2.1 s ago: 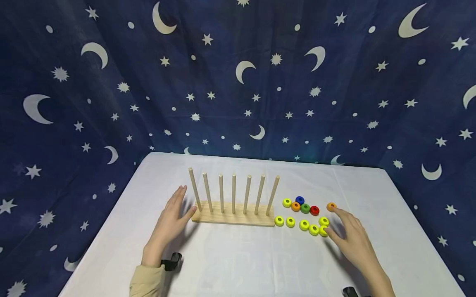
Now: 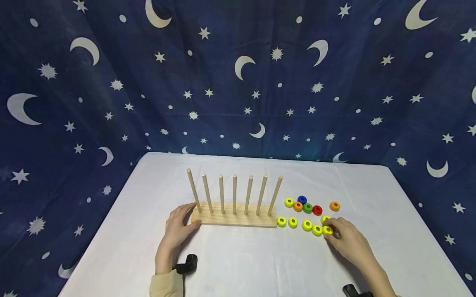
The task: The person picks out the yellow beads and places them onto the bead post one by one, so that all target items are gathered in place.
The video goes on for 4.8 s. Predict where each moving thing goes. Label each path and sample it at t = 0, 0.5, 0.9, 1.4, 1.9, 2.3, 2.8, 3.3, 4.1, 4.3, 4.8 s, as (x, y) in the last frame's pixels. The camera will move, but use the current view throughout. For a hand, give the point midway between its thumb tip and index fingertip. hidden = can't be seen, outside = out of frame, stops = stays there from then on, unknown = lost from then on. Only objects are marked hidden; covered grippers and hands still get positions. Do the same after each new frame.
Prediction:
yellow bead: (327, 230) (328, 231) (329, 224) (326, 214) (319, 203) (311, 196) (301, 187) (289, 178) (282, 175) stops
right hand: (327, 234) (328, 233) (329, 227) (326, 214) (320, 204) (312, 196) (302, 188) (289, 180) (281, 176) stops

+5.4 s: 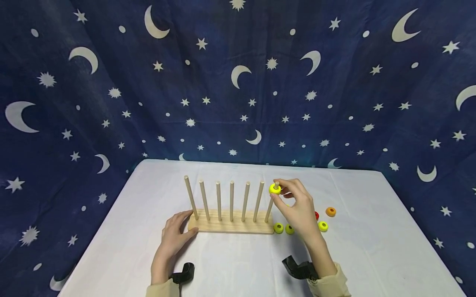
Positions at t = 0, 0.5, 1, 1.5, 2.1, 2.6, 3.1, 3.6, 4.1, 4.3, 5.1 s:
yellow bead: (275, 189) (274, 195) (267, 220) stops
right hand: (275, 190) (275, 196) (280, 199) (289, 209) (303, 219) (309, 224) (314, 229) (315, 233) stops

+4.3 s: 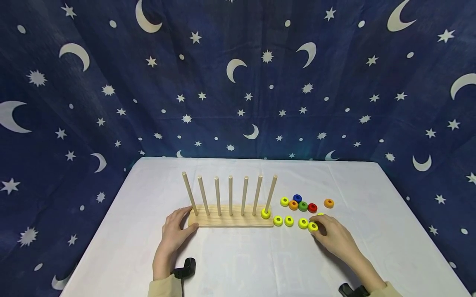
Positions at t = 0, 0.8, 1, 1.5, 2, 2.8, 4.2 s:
yellow bead: (313, 227) (313, 225) (313, 222) (308, 210) (302, 200) (294, 187) (277, 174)
right hand: (314, 229) (314, 226) (313, 223) (309, 212) (303, 202) (296, 188) (278, 175)

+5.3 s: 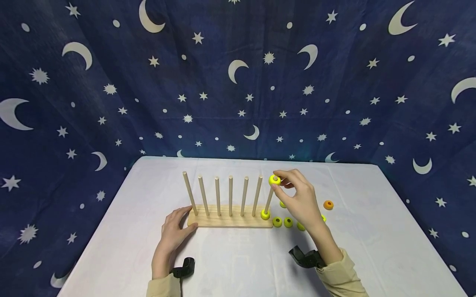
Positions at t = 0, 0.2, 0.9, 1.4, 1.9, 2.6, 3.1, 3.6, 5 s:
yellow bead: (274, 180) (274, 182) (266, 212) stops
right hand: (275, 181) (274, 182) (282, 191) (290, 198) (299, 203) (313, 208) (320, 212) (322, 215) (322, 220)

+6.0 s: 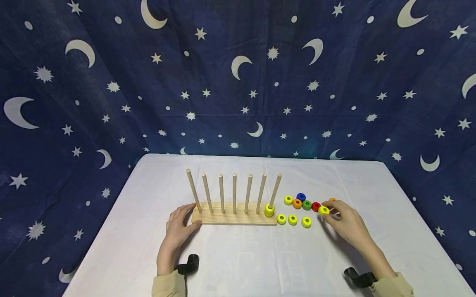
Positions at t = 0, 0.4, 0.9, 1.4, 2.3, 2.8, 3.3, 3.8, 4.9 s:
yellow bead: (324, 210) (322, 207) (318, 201) (313, 195) (303, 184) (296, 179) (289, 174) (283, 172) (279, 176)
right hand: (326, 211) (325, 207) (320, 202) (315, 195) (306, 185) (298, 179) (291, 175) (284, 172) (279, 177)

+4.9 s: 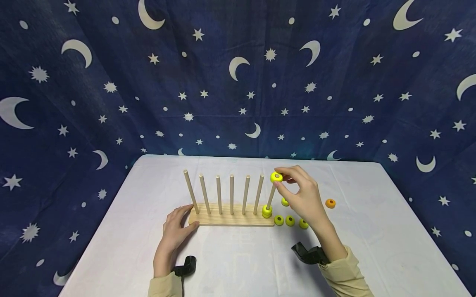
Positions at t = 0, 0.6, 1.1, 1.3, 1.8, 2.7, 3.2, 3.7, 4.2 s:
yellow bead: (277, 177) (268, 206) stops
right hand: (277, 178) (280, 181) (286, 189) (289, 194) (295, 207) (303, 218) (303, 222) stops

